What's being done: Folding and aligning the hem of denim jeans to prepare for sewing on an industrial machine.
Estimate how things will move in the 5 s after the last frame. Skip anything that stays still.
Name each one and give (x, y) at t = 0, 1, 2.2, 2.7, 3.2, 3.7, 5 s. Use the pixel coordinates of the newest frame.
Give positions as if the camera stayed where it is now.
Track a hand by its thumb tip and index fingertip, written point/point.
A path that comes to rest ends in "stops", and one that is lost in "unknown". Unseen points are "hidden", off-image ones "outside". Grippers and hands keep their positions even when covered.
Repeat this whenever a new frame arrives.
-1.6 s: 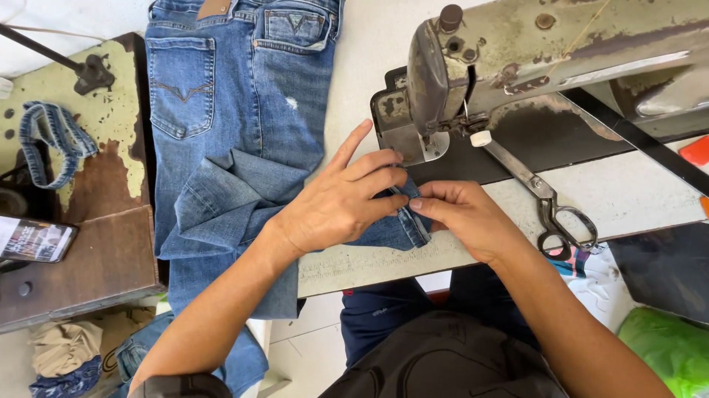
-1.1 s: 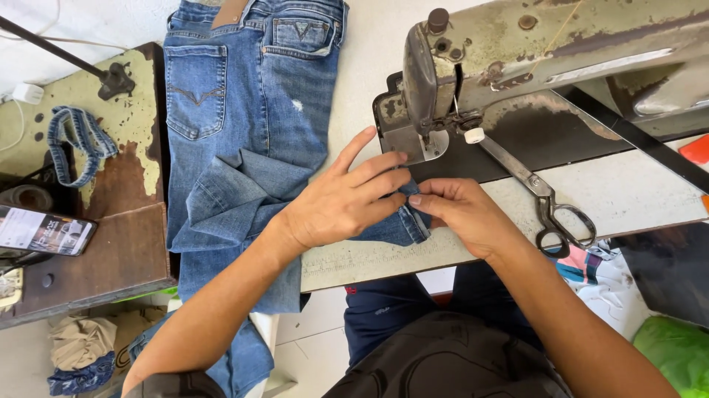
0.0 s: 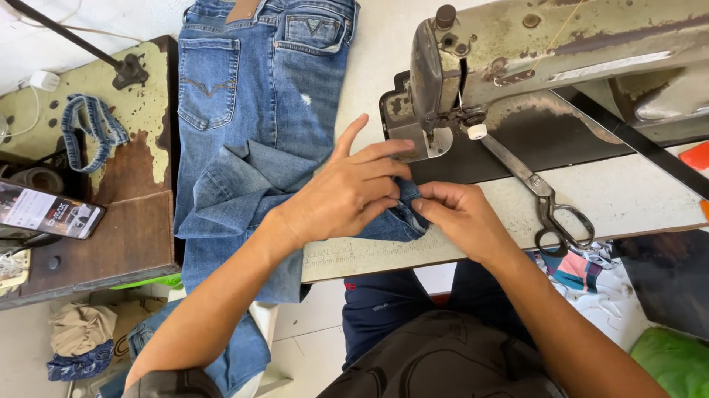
blue denim jeans with leather patch: (261, 175) (269, 170) (270, 173) (270, 173) (271, 174) (269, 175) (277, 153)
left hand: (401, 199)/(392, 198) (399, 192)/(402, 187) (408, 199)/(401, 192) (414, 198)/(403, 191) (413, 200)/(405, 192) (398, 213)/(398, 204) (419, 163)/(426, 151)
right hand: (413, 201)/(404, 205) (426, 213)/(408, 207) (413, 215)/(408, 212) (413, 218)/(407, 213) (415, 214)/(408, 215) (406, 220)/(402, 221) (435, 215)/(423, 189)

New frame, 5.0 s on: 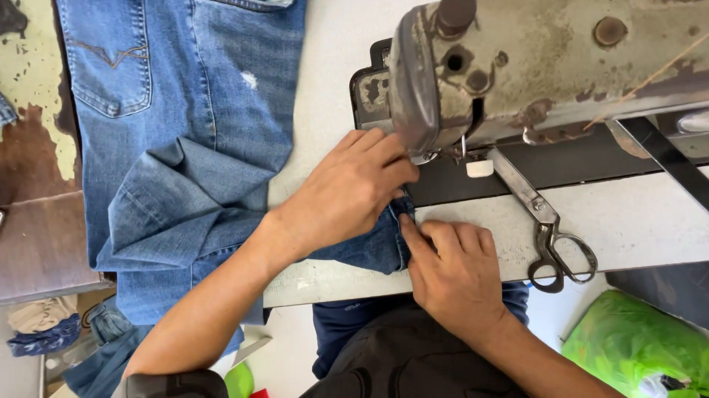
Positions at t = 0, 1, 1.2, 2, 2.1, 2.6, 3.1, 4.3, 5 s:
blue denim jeans with leather patch: (205, 182) (208, 189) (202, 196) (199, 170) (200, 169) (200, 169) (200, 175) (195, 182) (184, 199)
left hand: (399, 190)/(407, 178) (396, 228)/(405, 206) (390, 230)/(393, 209) (389, 169)/(397, 150) (390, 165)/(398, 147) (392, 159)/(399, 144) (396, 158)/(398, 154) (413, 147)/(393, 154) (408, 197)/(405, 196)
right hand: (415, 253)/(402, 219) (419, 258)/(405, 220) (419, 256)/(402, 218) (417, 208)/(407, 172) (417, 208)/(409, 168) (419, 196)/(412, 158) (435, 120)/(448, 125) (449, 171)/(445, 154) (423, 150)/(409, 146)

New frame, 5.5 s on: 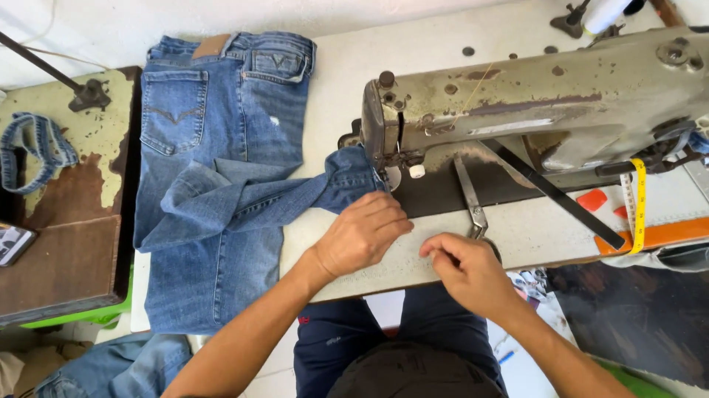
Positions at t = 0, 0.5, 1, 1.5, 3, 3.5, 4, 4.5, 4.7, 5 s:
large metal tailor scissors: (475, 211) (472, 213) (489, 250) (457, 239) (497, 200) stops
left hand: (408, 227)/(410, 227) (400, 224)/(402, 225) (398, 224)/(398, 224) (395, 223)/(395, 223) (378, 174)/(375, 175) stops
right hand: (437, 256)/(424, 258) (450, 209)/(458, 190) (456, 245)/(454, 242) (419, 234)/(425, 231) unknown

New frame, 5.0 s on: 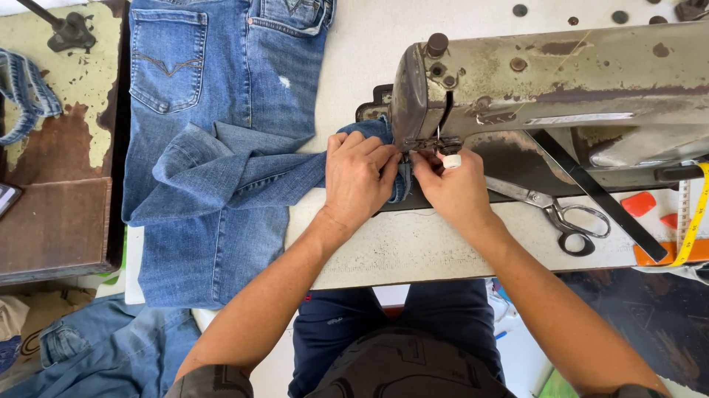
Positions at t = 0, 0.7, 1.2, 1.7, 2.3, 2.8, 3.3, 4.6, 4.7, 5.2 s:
blue denim jeans with leather patch: (230, 155) (229, 154) (228, 154) (233, 154) (234, 157) (231, 155) (231, 152) (231, 158) (231, 162) (231, 174)
left hand: (397, 154)/(396, 155) (399, 155)/(396, 155) (399, 155)/(396, 154) (397, 158)/(395, 156) (399, 174)/(400, 161) (397, 178)/(401, 162) (395, 178)/(401, 164) (394, 176)/(396, 161) (393, 181)/(395, 163) (382, 180)/(374, 176)
right hand: (415, 154)/(420, 162) (411, 155)/(417, 171) (408, 152)/(414, 165) (468, 142)/(468, 148) (420, 168)/(429, 174) (421, 168)/(418, 166) (433, 138)/(445, 143) unknown

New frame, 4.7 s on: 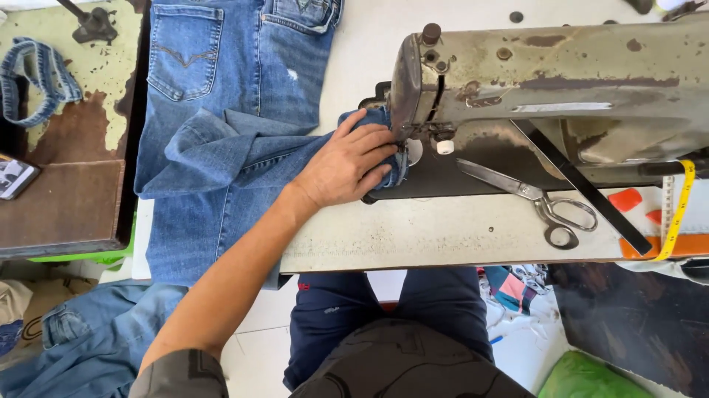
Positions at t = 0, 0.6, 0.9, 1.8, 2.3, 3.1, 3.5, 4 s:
blue denim jeans with leather patch: (241, 142) (241, 154) (238, 155) (258, 145) (254, 155) (254, 152) (256, 142) (260, 146)
left hand: (392, 166)/(395, 150) (382, 166)/(375, 163) (268, 186)/(279, 158) (360, 195)/(362, 181) (363, 212)/(366, 201) (304, 166)/(313, 164) (395, 184)/(394, 171) (376, 210)/(382, 206)
right hand: (650, 190)/(639, 191) (375, 179)/(390, 175) (396, 173)/(394, 183) (401, 216)/(399, 200) (373, 197)/(388, 208) (383, 211)/(384, 223) (371, 245)/(369, 214) (409, 207)/(404, 199)

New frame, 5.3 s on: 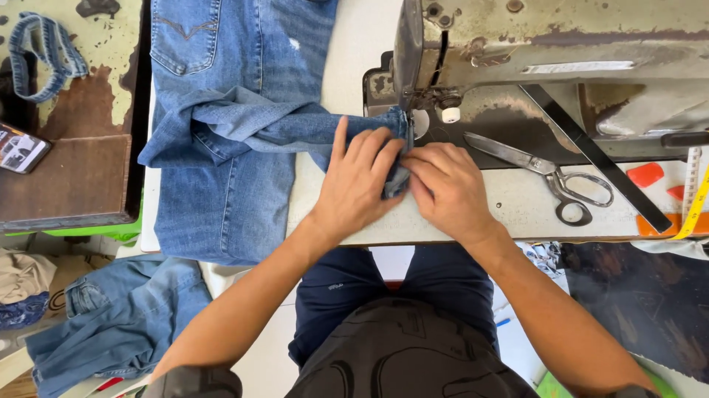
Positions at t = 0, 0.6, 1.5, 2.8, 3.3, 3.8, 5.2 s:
blue denim jeans with leather patch: (246, 122) (244, 113) (245, 112) (243, 107) (241, 109) (236, 108) (245, 118)
left hand: (401, 185)/(401, 140) (387, 170)/(396, 168) (395, 172)/(402, 154) (391, 141)/(398, 129) (394, 136)/(400, 119) (388, 165)/(385, 148) (337, 161)/(343, 151)
right hand: (411, 167)/(403, 164) (424, 178)/(417, 167) (424, 180)/(409, 168) (418, 157)/(410, 136) (687, 72)/(657, 41) unknown

